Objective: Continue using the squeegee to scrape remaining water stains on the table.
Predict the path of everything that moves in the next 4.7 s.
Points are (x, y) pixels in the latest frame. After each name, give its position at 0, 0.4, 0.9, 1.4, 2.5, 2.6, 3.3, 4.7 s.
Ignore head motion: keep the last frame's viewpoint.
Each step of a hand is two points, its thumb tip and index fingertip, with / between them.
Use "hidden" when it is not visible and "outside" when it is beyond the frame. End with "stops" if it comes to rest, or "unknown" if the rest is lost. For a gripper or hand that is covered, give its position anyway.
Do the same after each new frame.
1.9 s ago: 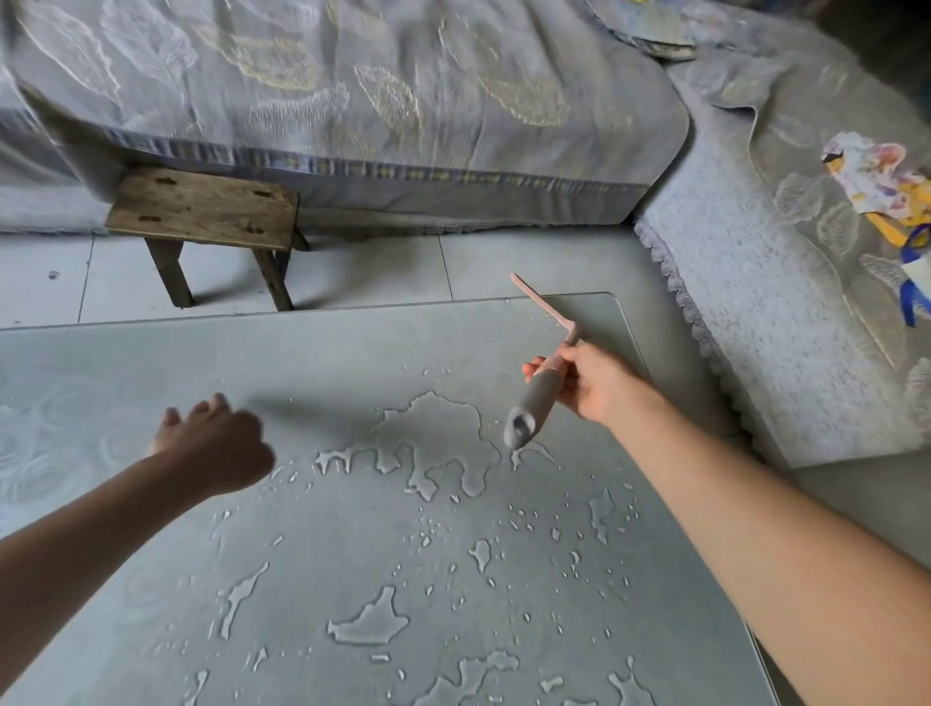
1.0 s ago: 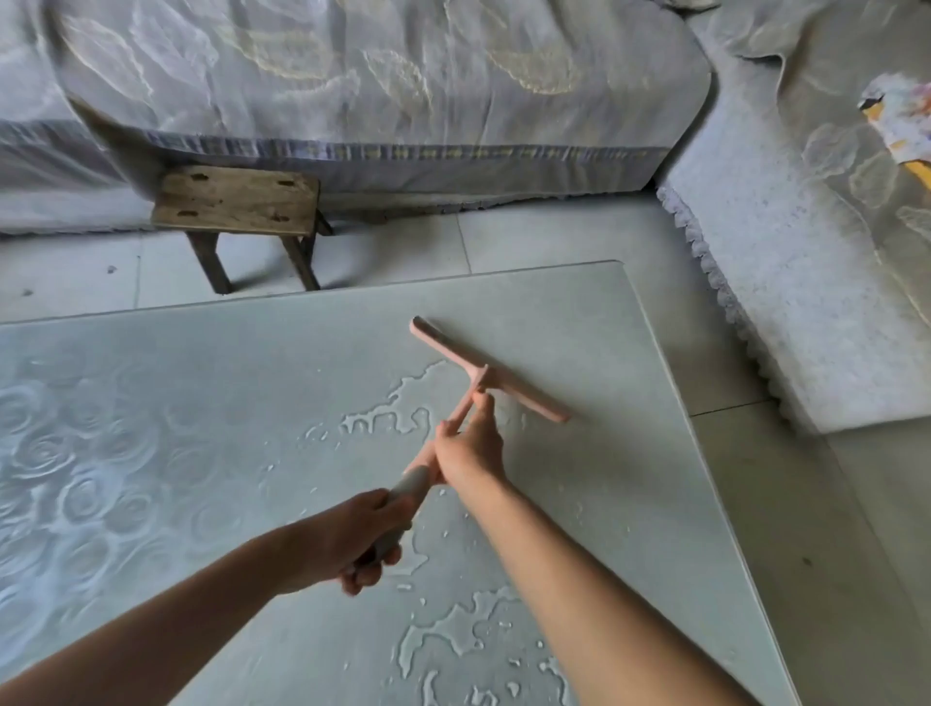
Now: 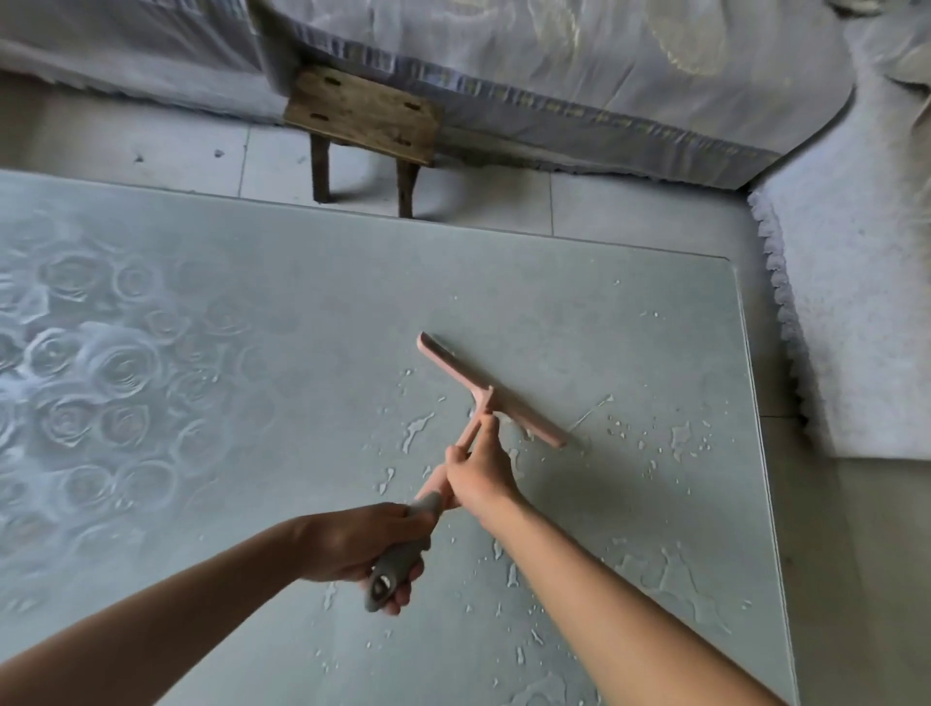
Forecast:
pink squeegee with gray handle: (467, 435) (467, 309) (489, 441) (445, 391) (132, 410) (161, 413) (337, 322) (485, 486)
left hand: (440, 513)/(426, 547) (325, 404)/(334, 390) (269, 432)/(284, 376) (258, 438)/(287, 378) (94, 501)/(59, 430) (83, 501)/(57, 430) (156, 453)/(169, 389) (252, 449)/(241, 397)
right hand: (454, 446)/(478, 406) (476, 312)/(458, 284) (514, 452)/(477, 417) (465, 407)/(436, 382) (177, 405)/(159, 409) (219, 419)/(195, 413) (356, 327)/(346, 334) (495, 508)/(471, 469)

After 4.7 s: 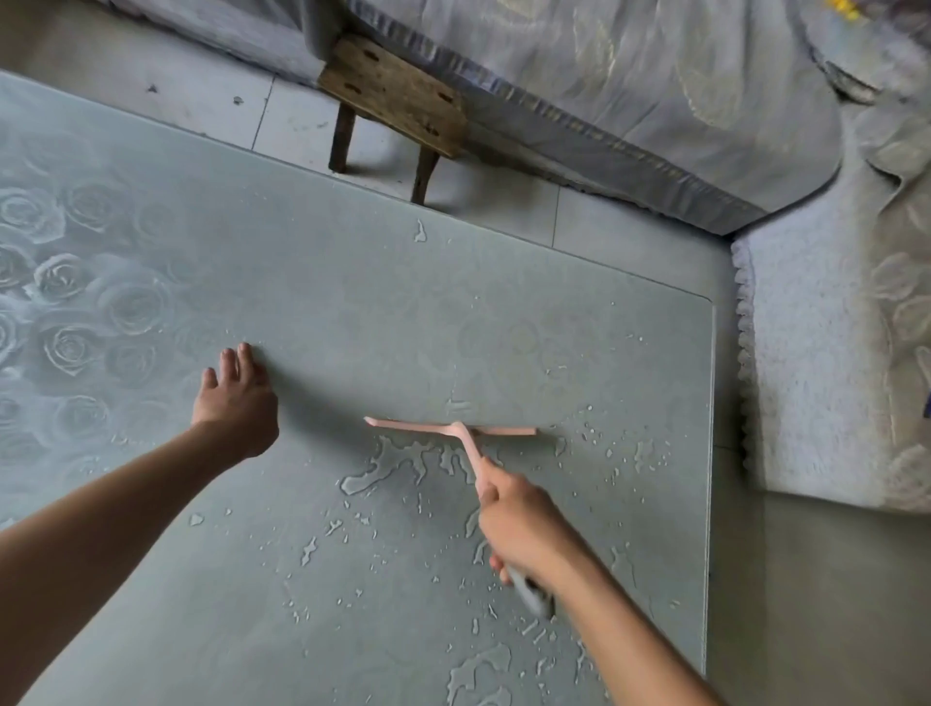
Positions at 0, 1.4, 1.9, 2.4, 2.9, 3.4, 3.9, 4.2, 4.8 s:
pink squeegee with gray handle: (479, 467) (662, 504) (611, 534) (668, 372) (677, 314) (632, 397) (623, 466) (741, 405) (665, 520)
left hand: (254, 403)/(248, 352) (454, 488)/(479, 433) (468, 508)/(485, 450) (460, 452)/(476, 396) (450, 412)/(456, 359) (436, 410)/(442, 370) (445, 419)/(450, 372) (469, 443)/(475, 392) (427, 530)/(437, 486)
right hand: (486, 488)/(467, 451) (650, 501)/(650, 505) (608, 528)/(592, 511) (663, 376)/(666, 362) (670, 322)/(665, 322) (633, 409)/(620, 405) (619, 471)/(608, 460) (730, 404)/(737, 405) (660, 523)/(652, 507)

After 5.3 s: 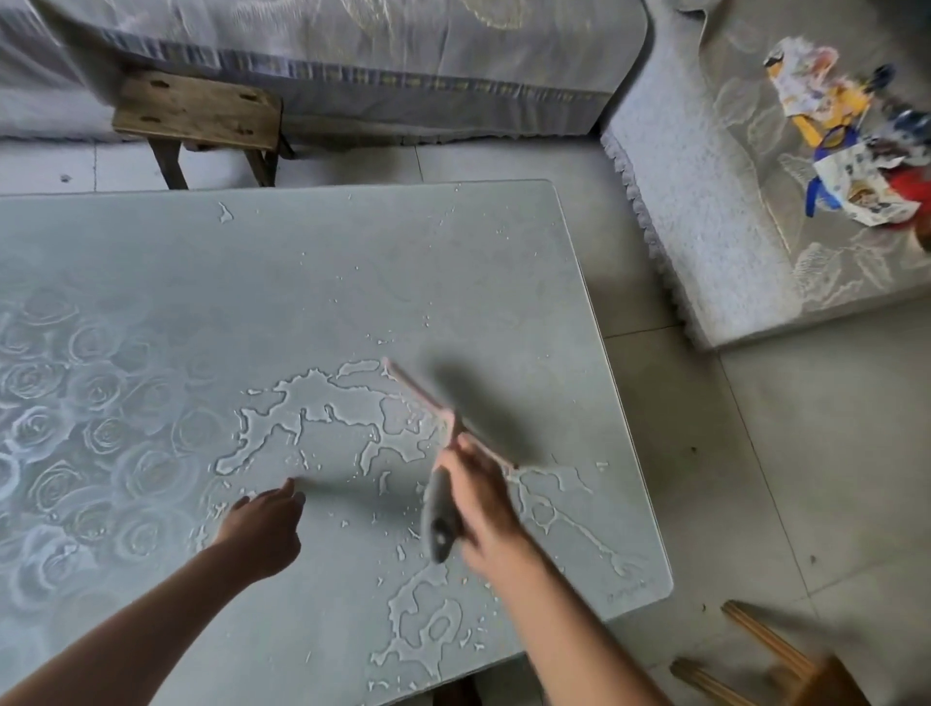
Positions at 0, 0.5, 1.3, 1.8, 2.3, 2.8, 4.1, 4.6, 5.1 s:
pink squeegee with gray handle: (449, 444) (492, 510) (457, 500) (522, 560) (617, 567) (553, 540) (527, 515) (546, 456) (513, 391)
left hand: (281, 518)/(305, 485) (265, 529)/(297, 493) (267, 531)/(293, 500) (272, 535)/(292, 502) (276, 517)/(303, 482) (481, 500)/(468, 550) (475, 526)/(430, 553) (487, 472)/(463, 502) (463, 442)/(455, 474)
right hand: (456, 447)/(446, 434) (473, 511)/(492, 483) (457, 490)/(445, 506) (498, 564)/(498, 558) (606, 564)/(600, 559) (533, 539)/(517, 540) (495, 499)/(489, 512) (512, 447)/(546, 454) (485, 395)/(512, 385)

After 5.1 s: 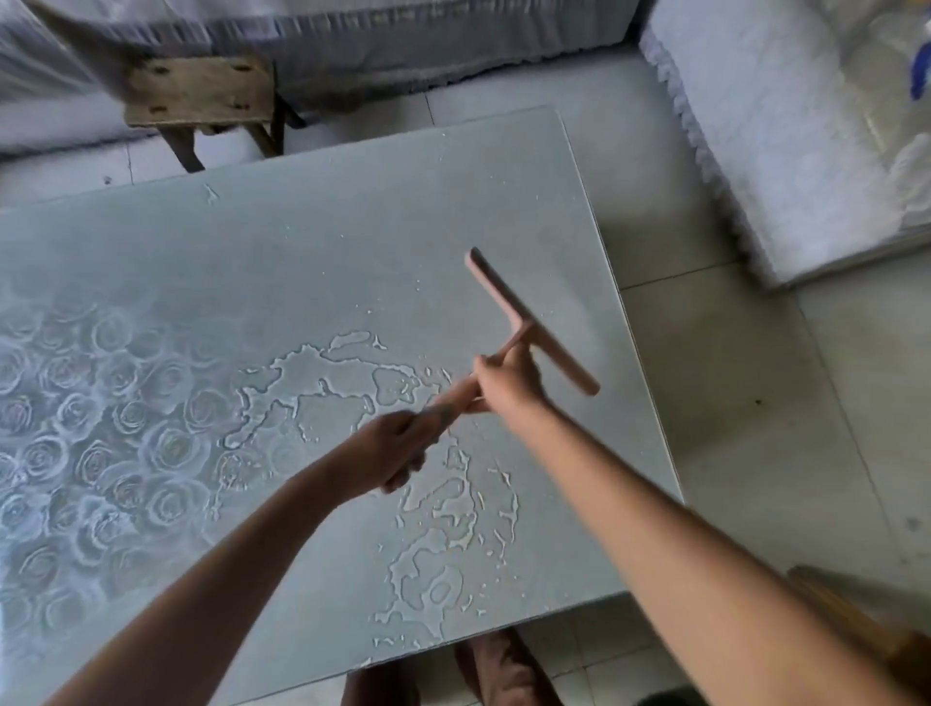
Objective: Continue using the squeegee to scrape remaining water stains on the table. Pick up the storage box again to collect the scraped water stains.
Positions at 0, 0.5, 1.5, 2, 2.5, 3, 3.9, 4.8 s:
pink squeegee with gray handle: (499, 355) (421, 425) (319, 438) (165, 497) (271, 490) (351, 517) (356, 596) outside
left hand: (436, 414)/(430, 447) (366, 500)/(360, 544) (213, 599)/(183, 571) (153, 642)/(145, 586) (176, 651)/(174, 599) (244, 654)/(241, 602) outside outside
right hand: (473, 361)/(509, 347) (397, 443)/(421, 429) (375, 478)/(359, 445) (219, 510)/(189, 485) (306, 500)/(285, 469) (374, 555)/(366, 555) (390, 636)/(363, 631) outside

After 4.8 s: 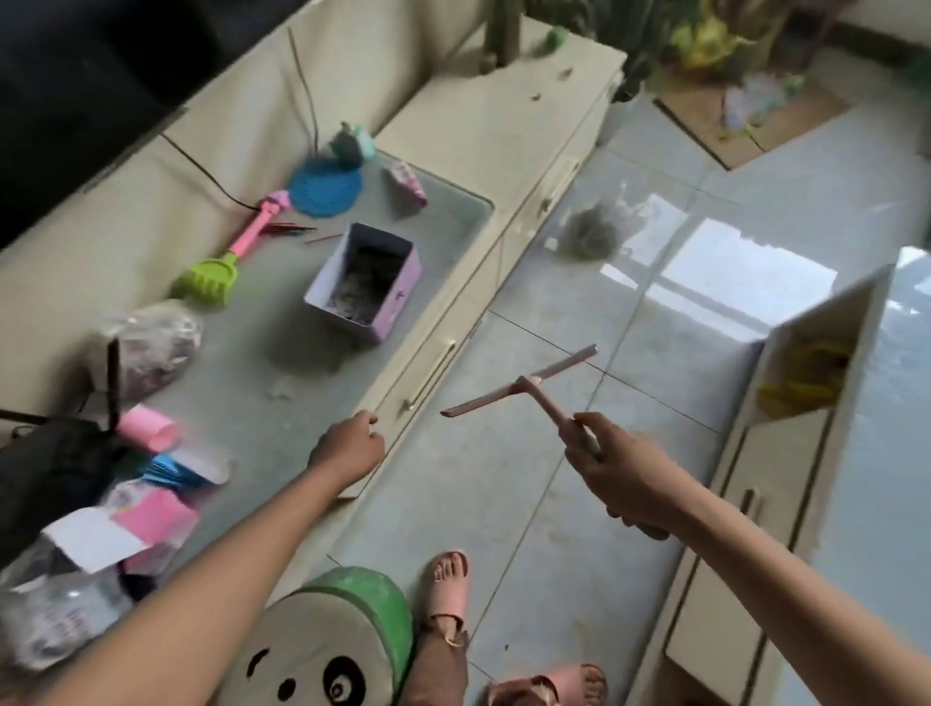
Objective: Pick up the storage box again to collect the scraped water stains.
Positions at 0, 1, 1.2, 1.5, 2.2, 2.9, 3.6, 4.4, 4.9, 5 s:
pink squeegee with gray handle: (554, 409) (484, 328) (534, 353) (618, 406) outside outside outside outside outside outside
lilac rectangular storage box with dirty bottom: (364, 284) (357, 281) (368, 277) (418, 298) (730, 634) (742, 690) outside (765, 699) (771, 686) (773, 683)
left hand: (371, 432)/(370, 417) (341, 329)/(343, 320) (351, 332)/(358, 323) (403, 370)/(408, 361) (652, 661)/(662, 660) (668, 705)/outside outside outside outside outside
right hand: (567, 442)/(564, 435) (501, 355)/(503, 346) (551, 386)/(553, 365) (650, 458)/(644, 439) outside outside outside outside outside outside

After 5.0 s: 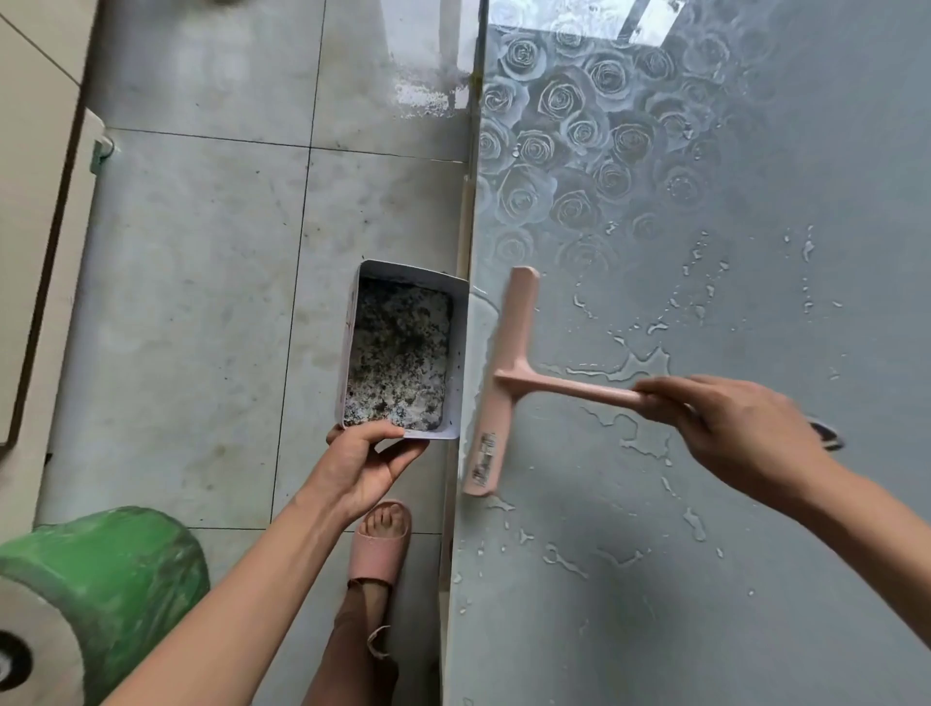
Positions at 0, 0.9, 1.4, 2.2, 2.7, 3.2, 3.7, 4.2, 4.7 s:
pink squeegee with gray handle: (575, 389) (678, 355) (862, 499) (640, 376) (589, 347) (544, 313) (662, 424) (522, 448) (524, 427)
lilac rectangular storage box with dirty bottom: (404, 351) (396, 360) (399, 363) (401, 347) (405, 334) (402, 322) (397, 376) (387, 441) (390, 441)
left hand: (405, 436)/(398, 433) (393, 445)/(388, 434) (394, 453)/(397, 440) (402, 431)/(398, 416) (407, 419)/(401, 410) (405, 407)/(394, 398) (395, 464)/(385, 456) (393, 530)/(390, 523) (388, 530)/(387, 529)
right hand: (641, 399)/(626, 388) (784, 395)/(755, 380) outside (696, 388)/(671, 371) (644, 349)/(622, 339) (600, 308)/(585, 305) (766, 465)/(734, 446) (589, 468)/(577, 455) (592, 446)/(577, 423)

